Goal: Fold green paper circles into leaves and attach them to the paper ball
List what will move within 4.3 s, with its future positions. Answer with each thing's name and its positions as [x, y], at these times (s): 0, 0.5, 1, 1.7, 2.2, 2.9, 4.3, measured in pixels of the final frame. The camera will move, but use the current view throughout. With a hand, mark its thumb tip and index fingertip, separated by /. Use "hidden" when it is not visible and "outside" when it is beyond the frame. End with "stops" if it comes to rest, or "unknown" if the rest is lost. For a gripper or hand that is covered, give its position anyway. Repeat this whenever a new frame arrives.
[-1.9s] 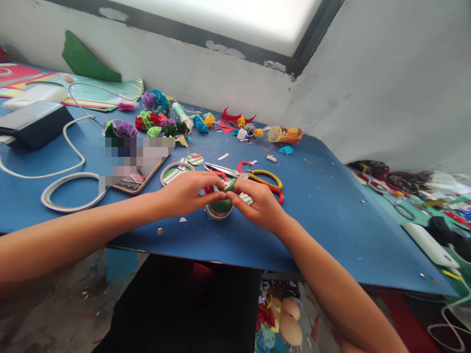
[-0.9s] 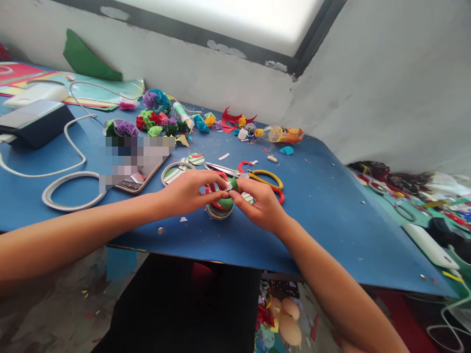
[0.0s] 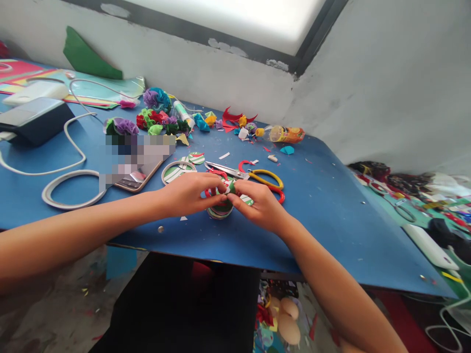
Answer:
right hand: [230, 197]/[233, 204] [227, 199]/[225, 201] [227, 197]/[227, 202] [226, 204]/[224, 205] [227, 207]/[221, 203] [227, 205]/[227, 208] [228, 205]/[222, 202]

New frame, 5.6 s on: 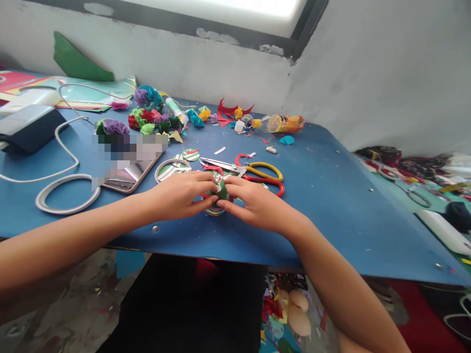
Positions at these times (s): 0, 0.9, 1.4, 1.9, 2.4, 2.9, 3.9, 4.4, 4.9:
green paper circle: [222, 188] [221, 187] [221, 187] [222, 186] [223, 185] [219, 180] [220, 178] [221, 174] [208, 149]
white tape backing strip: hidden hidden hidden hidden hidden [219, 180] [219, 179] [221, 176] [206, 153]
left hand: [215, 199]/[215, 196] [214, 199]/[215, 196] [214, 199]/[214, 197] [217, 192]/[220, 180] [219, 191]/[224, 170] [218, 191]/[222, 175] [214, 183]/[218, 182] [216, 178]/[215, 177] [198, 153]/[197, 157]
right hand: [221, 203]/[215, 202] [221, 202]/[223, 207] [220, 201]/[222, 205] [221, 200]/[225, 205] [221, 199]/[221, 201] [222, 195]/[222, 198] [226, 182]/[229, 179] [229, 176]/[234, 172] [238, 166]/[224, 169]

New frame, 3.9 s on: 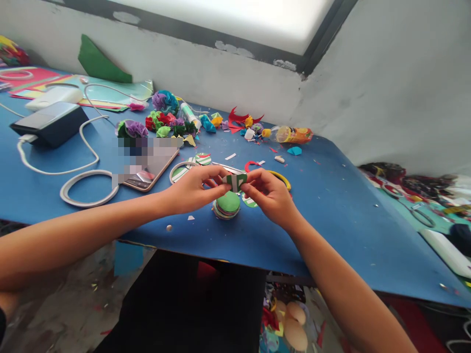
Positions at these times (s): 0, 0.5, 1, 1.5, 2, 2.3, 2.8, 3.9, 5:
green paper circle: [235, 182] [238, 179] [229, 155] [232, 164] [232, 169] [232, 189] [234, 191] stops
white tape backing strip: [235, 183] [238, 181] [227, 158] [230, 166] [231, 171] hidden hidden hidden hidden
left hand: [231, 186]/[234, 186] [233, 182]/[231, 182] [219, 158]/[217, 161] [225, 165]/[224, 167] [229, 170]/[226, 172] [236, 190]/[233, 194] [230, 192]/[232, 191] stops
right hand: [242, 186]/[243, 184] [245, 181]/[249, 178] [254, 173]/[238, 174] [243, 183]/[230, 178] [257, 177]/[251, 171] [237, 190]/[233, 185] [237, 190]/[234, 188] stops

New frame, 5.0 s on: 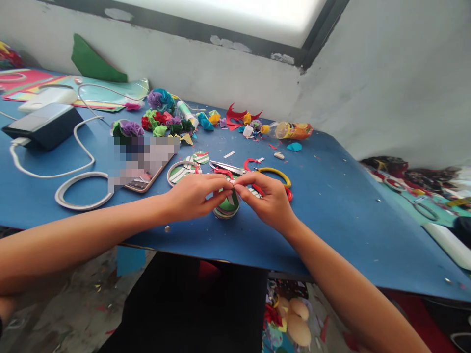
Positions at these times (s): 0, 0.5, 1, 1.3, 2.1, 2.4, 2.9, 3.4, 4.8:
green paper circle: [233, 192] [234, 191] [233, 192] [232, 192] [232, 192] [231, 194] [230, 196] [232, 197] [234, 175]
left hand: [228, 194]/[232, 192] [228, 192]/[231, 191] [228, 193]/[232, 192] [228, 193]/[229, 194] [228, 190]/[230, 192] [227, 190]/[230, 188] [229, 194]/[230, 193] [229, 195]/[231, 196] [226, 173]/[226, 174]
right hand: [237, 188]/[235, 186] [247, 179]/[244, 183] [235, 188]/[234, 188] [235, 188]/[232, 187] [238, 184]/[236, 181] [238, 189]/[234, 187] [237, 192]/[231, 189] [239, 194]/[234, 194] [234, 192]/[234, 170]

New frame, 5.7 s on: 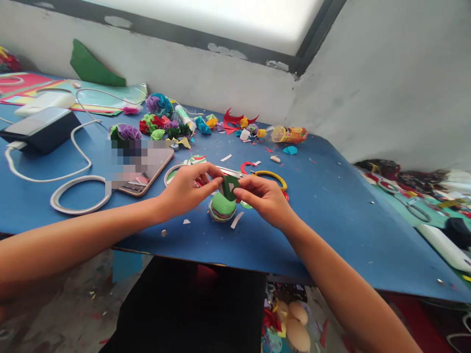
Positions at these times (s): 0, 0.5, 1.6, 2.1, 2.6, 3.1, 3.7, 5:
green paper circle: [230, 188] [232, 182] [230, 193] [228, 194] [228, 197] [228, 197] [227, 200] [232, 192]
left hand: [223, 180]/[224, 179] [223, 188]/[223, 185] [228, 195]/[226, 189] [226, 194]/[226, 191] [226, 194]/[227, 190] [224, 194]/[226, 192] [221, 193]/[224, 191] [227, 187]/[231, 185]
right hand: [233, 193]/[232, 191] [234, 189]/[234, 185] [228, 199]/[226, 203] [228, 199]/[224, 202] [235, 198]/[229, 195] [234, 197]/[228, 191] [230, 211]/[225, 192] [240, 188]/[241, 177]

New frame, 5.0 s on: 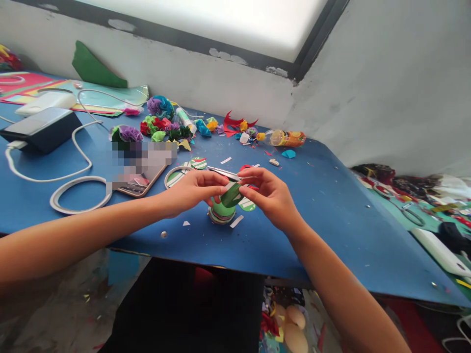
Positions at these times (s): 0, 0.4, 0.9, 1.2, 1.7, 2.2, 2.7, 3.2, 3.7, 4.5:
green paper circle: [232, 194] [231, 197] [226, 202] [225, 203] stops
left hand: [228, 189]/[231, 188] [225, 191]/[228, 188] [225, 195]/[228, 196] [224, 195]/[227, 196] [224, 199]/[227, 198] [226, 195]/[228, 197] [224, 197]/[223, 196] [223, 197]/[220, 200] [223, 197]/[222, 200] [223, 206]/[231, 203]
right hand: [240, 191]/[241, 179] [234, 191]/[232, 189] [231, 197]/[225, 193] [231, 199]/[224, 195] [230, 201]/[224, 197] [232, 200]/[226, 196] [231, 202]/[225, 198] [230, 201]/[225, 197] [230, 200]/[224, 196] [229, 203]/[222, 200]

